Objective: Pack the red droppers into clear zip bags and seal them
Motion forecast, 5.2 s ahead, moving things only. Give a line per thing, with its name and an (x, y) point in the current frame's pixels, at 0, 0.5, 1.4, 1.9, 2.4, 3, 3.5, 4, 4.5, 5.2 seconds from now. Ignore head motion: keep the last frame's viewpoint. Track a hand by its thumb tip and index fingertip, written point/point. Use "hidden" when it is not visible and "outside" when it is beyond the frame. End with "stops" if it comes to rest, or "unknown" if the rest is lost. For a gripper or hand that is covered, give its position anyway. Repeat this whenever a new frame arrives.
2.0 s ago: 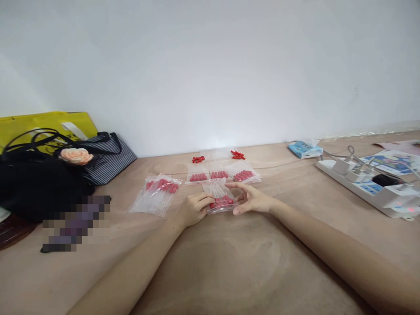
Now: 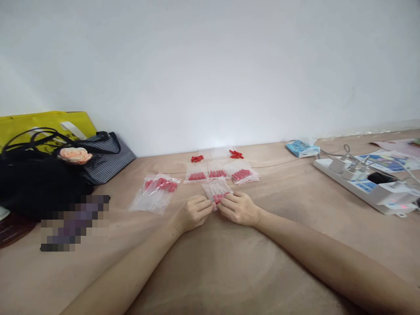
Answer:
clear zip bag of red droppers: (217, 192) (218, 192) (220, 170) (218, 174) (226, 170) stops
clear zip bag of red droppers: (159, 194) (159, 194) (164, 187) (162, 193) (164, 195) (198, 180) (205, 193) (212, 190) (212, 187) (207, 188)
left hand: (212, 208)/(218, 210) (205, 207)/(212, 208) (175, 185)/(174, 180) (169, 186)/(160, 177) (172, 189)/(165, 185) (202, 188)/(195, 184) (207, 204)/(209, 201) (204, 202)/(209, 199) (200, 201)/(202, 202) (210, 201)/(213, 201)
right hand: (220, 207)/(220, 209) (238, 196)/(238, 198) (233, 177)/(232, 180) (226, 175)/(225, 171) (236, 171)/(235, 169) (212, 194)/(211, 175) (219, 200)/(210, 196) (227, 201)/(221, 201) (228, 195)/(228, 197) (219, 199)/(219, 201)

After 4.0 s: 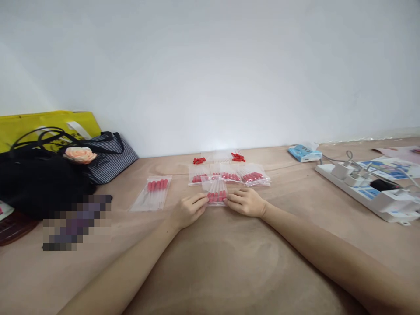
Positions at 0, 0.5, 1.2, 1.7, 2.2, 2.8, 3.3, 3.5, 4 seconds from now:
clear zip bag of red droppers: (215, 192) (215, 190) (210, 190) (209, 192) (212, 190) (201, 188) (208, 173) stops
left hand: (206, 204)/(211, 202) (202, 203)/(205, 204) (212, 204)/(215, 204) (208, 205)/(211, 206) (200, 205)/(196, 206) (199, 193)/(197, 183) (202, 174)/(199, 170) (181, 182)/(173, 176) (156, 206)/(164, 190)
right hand: (229, 203)/(222, 204) (230, 198)/(230, 200) (221, 201)/(221, 203) (222, 203)/(220, 204) (227, 198)/(228, 201) (221, 203)/(219, 201) (223, 201)/(222, 202) stops

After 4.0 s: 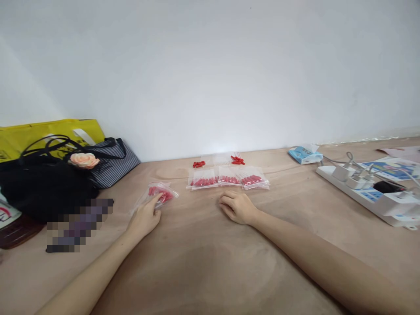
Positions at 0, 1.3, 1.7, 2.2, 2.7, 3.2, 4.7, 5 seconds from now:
clear zip bag of red droppers: (156, 198) (223, 207) (224, 204) (223, 203) stops
left hand: (156, 210)/(164, 194) (218, 221)/(221, 220) (221, 215)/(220, 218) (211, 220)/(218, 217) (213, 218)/(219, 221) (212, 218)/(216, 221) (208, 218)/(211, 218) (205, 218)/(210, 217)
right hand: (222, 206)/(220, 207) (235, 226)/(229, 221) (236, 218)/(233, 219) (239, 216)/(233, 214) (239, 213)/(238, 215) (228, 215)/(225, 210) (238, 214)/(240, 214) (238, 215)/(241, 216)

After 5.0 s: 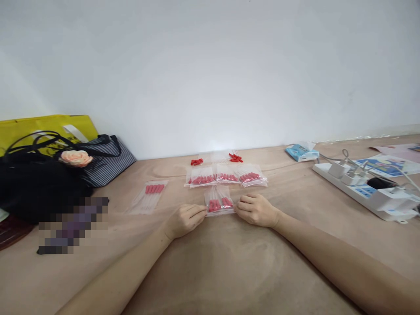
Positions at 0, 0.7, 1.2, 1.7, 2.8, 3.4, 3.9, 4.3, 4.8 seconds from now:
clear zip bag of red droppers: (219, 200) (216, 199) (214, 200) (214, 199) (215, 205) (228, 172) stops
clear zip bag of red droppers: (148, 198) (148, 198) (148, 198) (148, 198) (148, 198) (148, 198) (151, 195) (172, 211) (183, 201)
left hand: (204, 216)/(209, 215) (206, 215)/(209, 215) (205, 215)/(210, 215) (202, 214)/(206, 216) (218, 227)/(214, 203) (169, 189)/(167, 183) (161, 193)/(155, 187) (172, 223)/(175, 205) (200, 204)/(200, 194)
right hand: (236, 212)/(239, 214) (213, 214)/(216, 216) (222, 209)/(223, 210) (234, 203)/(233, 204) (220, 210)/(221, 202) (235, 177)/(237, 168) (241, 177)/(240, 173) (240, 181)/(237, 177) (241, 185)/(236, 187)

